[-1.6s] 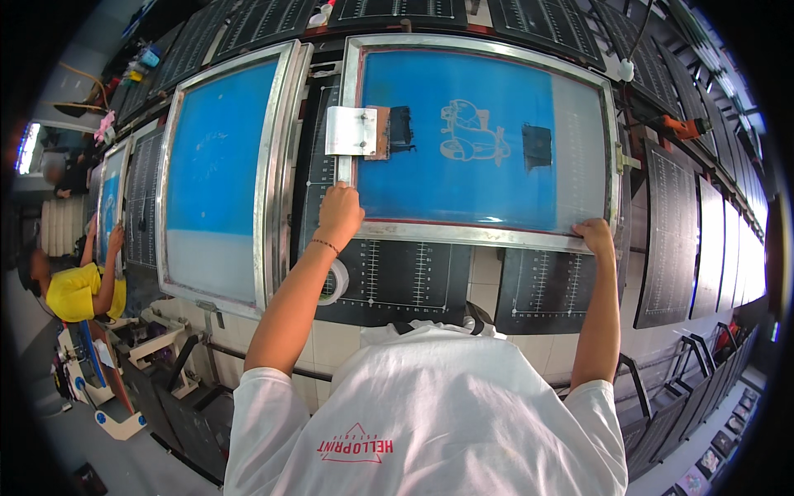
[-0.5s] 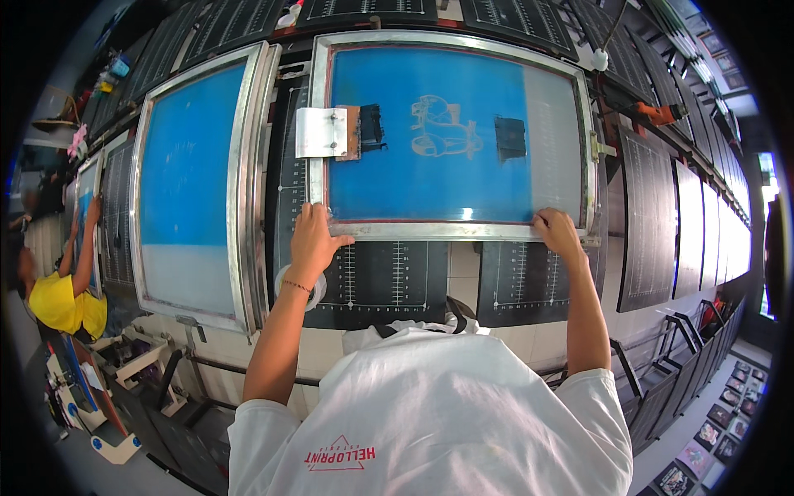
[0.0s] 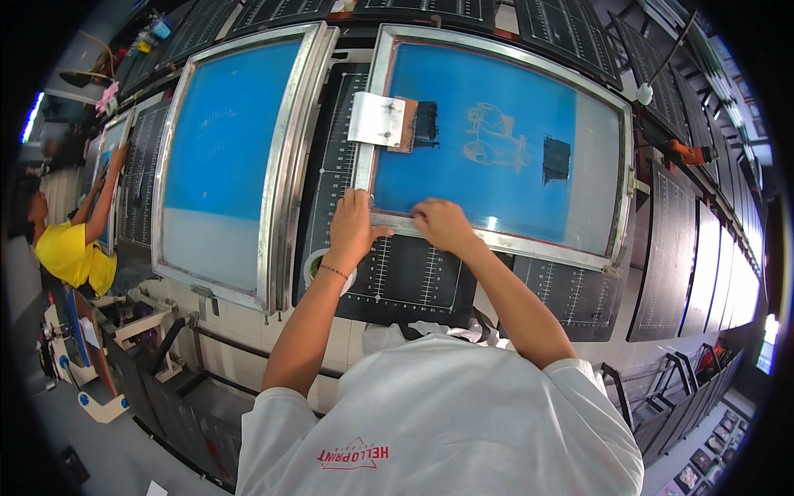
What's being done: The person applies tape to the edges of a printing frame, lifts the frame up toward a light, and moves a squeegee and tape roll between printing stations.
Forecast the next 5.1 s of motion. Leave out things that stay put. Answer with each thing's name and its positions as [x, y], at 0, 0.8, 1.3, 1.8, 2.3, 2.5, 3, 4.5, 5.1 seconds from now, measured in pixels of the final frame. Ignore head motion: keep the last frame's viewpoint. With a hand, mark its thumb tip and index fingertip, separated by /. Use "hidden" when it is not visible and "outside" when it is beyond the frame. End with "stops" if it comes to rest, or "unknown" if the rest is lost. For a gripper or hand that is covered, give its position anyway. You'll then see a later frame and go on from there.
roll of tape with green-printed core: [328, 272] [328, 272] [328, 272] [328, 272] [328, 272] [328, 272] [328, 272] [414, 249] [330, 217]
left hand: [389, 232]/[367, 202] [397, 239]/[398, 211] [390, 236]/[389, 215] [399, 238]/[395, 213] [415, 250]/[403, 219] [417, 252]/[404, 220] [391, 231]/[393, 215] [425, 272]/[419, 233] [346, 231]/[350, 212]
right hand: [419, 215]/[417, 216] [403, 184]/[395, 194] [558, 212]/[555, 230] [533, 232]/[549, 229] [380, 198]/[400, 191] [381, 198]/[401, 195] [517, 220]/[535, 216] [434, 257]/[439, 247] [578, 242]/[577, 245]

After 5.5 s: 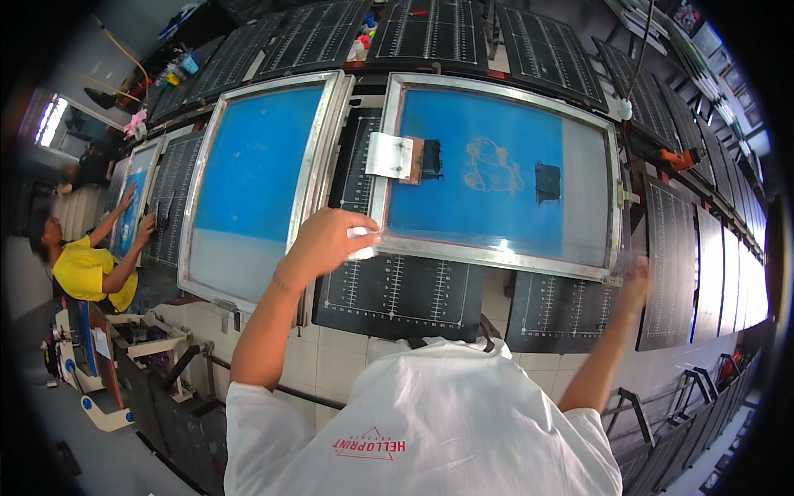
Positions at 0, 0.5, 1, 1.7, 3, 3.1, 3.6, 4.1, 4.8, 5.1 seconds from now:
roll of tape with green-printed core: [360, 242] [366, 404] [348, 250] [352, 283] stops
left hand: [381, 242]/[373, 236] outside [366, 272]/[375, 244] [573, 410]/[570, 354] [400, 100]/[395, 101] [398, 101]/[394, 102] [398, 99]/[395, 101] [397, 99]/[395, 99] [478, 118]/[481, 107] [477, 120]/[475, 101]
right hand: [637, 260]/[637, 257] [744, 339]/[744, 338] [741, 342]/[743, 339] [742, 321]/[745, 318] [581, 140]/[585, 143] [580, 139]/[583, 143] [580, 137]/[583, 141] [578, 137]/[581, 140] [507, 133]/[504, 119] [514, 126]/[512, 113]

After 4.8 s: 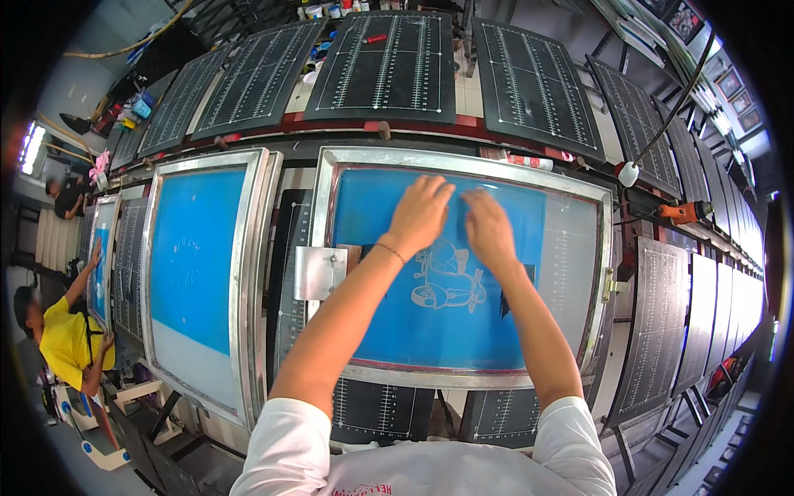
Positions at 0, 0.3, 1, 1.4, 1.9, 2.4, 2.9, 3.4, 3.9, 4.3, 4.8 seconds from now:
metal-handled squeegee: [324, 273] [324, 273] [324, 273] [324, 273] [324, 273] [324, 273] [324, 273] [324, 273] [336, 260] [327, 252] [414, 365]
left hand: [439, 201]/[444, 185] [439, 199]/[438, 174] [379, 169]/[349, 164] [431, 192]/[407, 171] [365, 169]/[352, 168] [389, 187]/[375, 169] [334, 386]/[336, 376] [341, 374]/[342, 363] [320, 254]/[310, 259] [307, 252]/[319, 260] [420, 367]/[427, 397]
right hand: [477, 215]/[475, 196] [487, 205]/[486, 185] [552, 206]/[556, 194] [469, 200]/[494, 184] [565, 200]/[561, 197] [513, 200]/[537, 189] [365, 190]/[352, 169] [423, 212]/[421, 186] [479, 423]/[471, 414] [475, 409]/[466, 400] [449, 394]/[444, 359]

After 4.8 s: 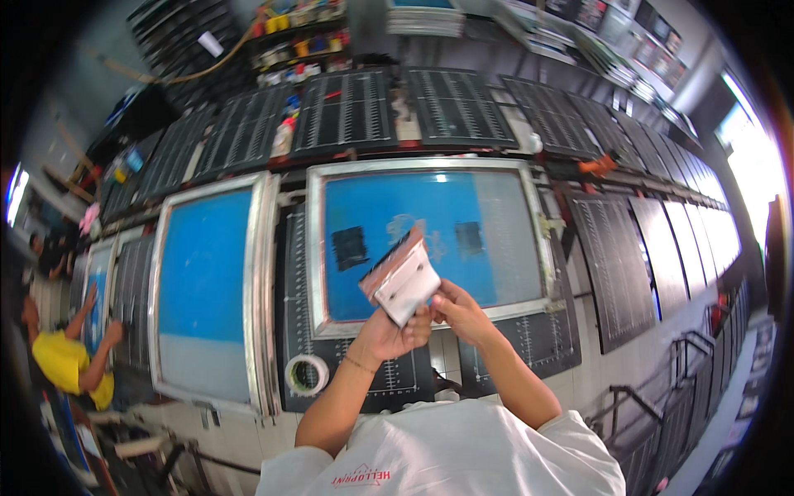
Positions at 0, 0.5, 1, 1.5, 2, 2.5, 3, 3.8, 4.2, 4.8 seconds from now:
metal-handled squeegee: [402, 279] [515, 312] [611, 276] [639, 268] [639, 270] [640, 269] [642, 261] [642, 264] [663, 277] [642, 281]
left hand: [408, 290]/[419, 308] [471, 311]/[486, 337] [459, 329]/[469, 343] [398, 348]/[406, 363] [403, 335]/[406, 346] [410, 335]/[410, 348] [410, 332]/[410, 345] [406, 336]/[406, 348] stops
right hand: [435, 298]/[425, 285] [511, 328]/[504, 323] [613, 287]/[606, 286] [641, 275]/[633, 277] [641, 274]/[636, 289] [644, 274]/[647, 290] [636, 266]/[644, 265] [633, 274]/[641, 267] [656, 278]/[660, 282] [640, 280]/[635, 283]

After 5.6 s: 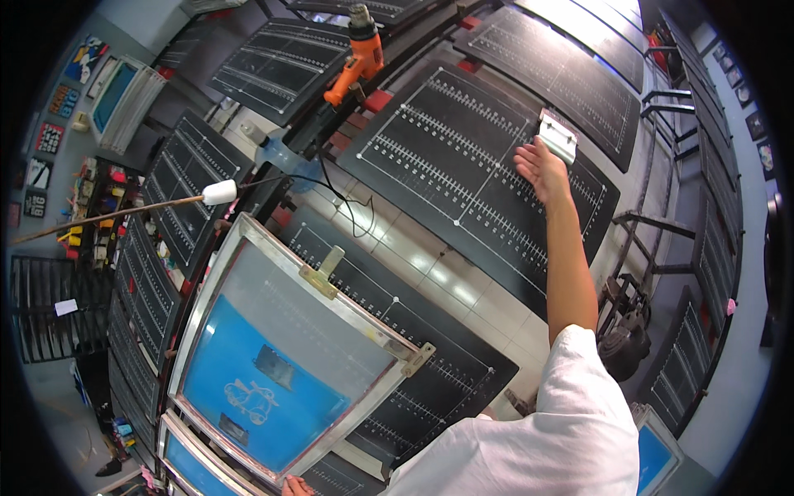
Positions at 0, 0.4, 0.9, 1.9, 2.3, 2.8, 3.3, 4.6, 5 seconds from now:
left hand: [293, 477]/[302, 480] [292, 456]/[300, 462] [277, 432]/[288, 441] [265, 445]/[269, 453] [271, 445]/[276, 453] [277, 461]/[285, 470] [293, 489]/[306, 494] outside [440, 306]/[439, 302]
right hand: [537, 141]/[526, 148] [474, 264]/[473, 262] [484, 264]/[483, 264] [496, 99]/[530, 108] [493, 101]/[522, 111] [571, 134]/[520, 110] [419, 214]/[388, 227] [402, 243]/[407, 254] [530, 244]/[524, 263]

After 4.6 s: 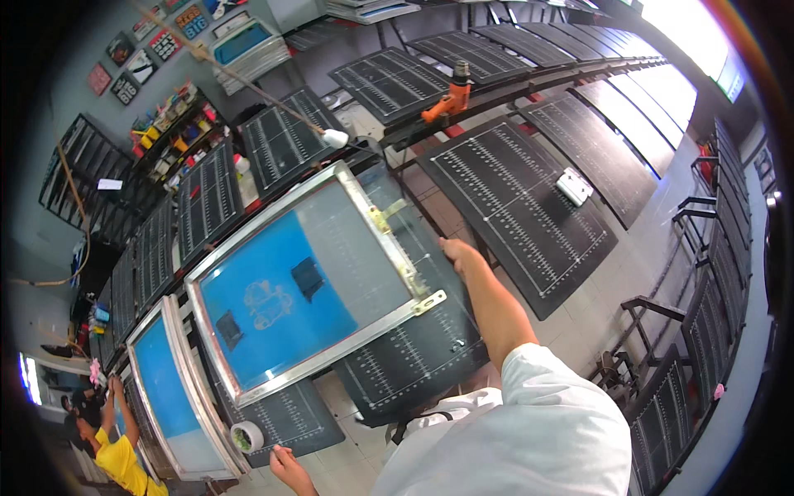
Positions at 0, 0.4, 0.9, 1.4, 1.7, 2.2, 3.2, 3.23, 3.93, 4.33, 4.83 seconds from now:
left hand: [275, 444]/[291, 452] [460, 256]/[459, 258] [532, 177]/[544, 168] [529, 179]/[548, 178] [532, 176]/[548, 173] [531, 168]/[546, 167] [390, 411]/[402, 385] [390, 408]/[402, 380] [357, 453]/[362, 450] [281, 416]/[282, 425] [275, 393]/[254, 378]
right hand: [439, 237]/[439, 251] [534, 248]/[528, 268] [605, 240]/[598, 247] [603, 238]/[598, 246] [603, 238]/[598, 246] [605, 235]/[600, 241] [493, 294]/[492, 299] [491, 296]/[490, 302] [379, 368]/[379, 370] [328, 356]/[330, 357] [322, 353]/[324, 352]

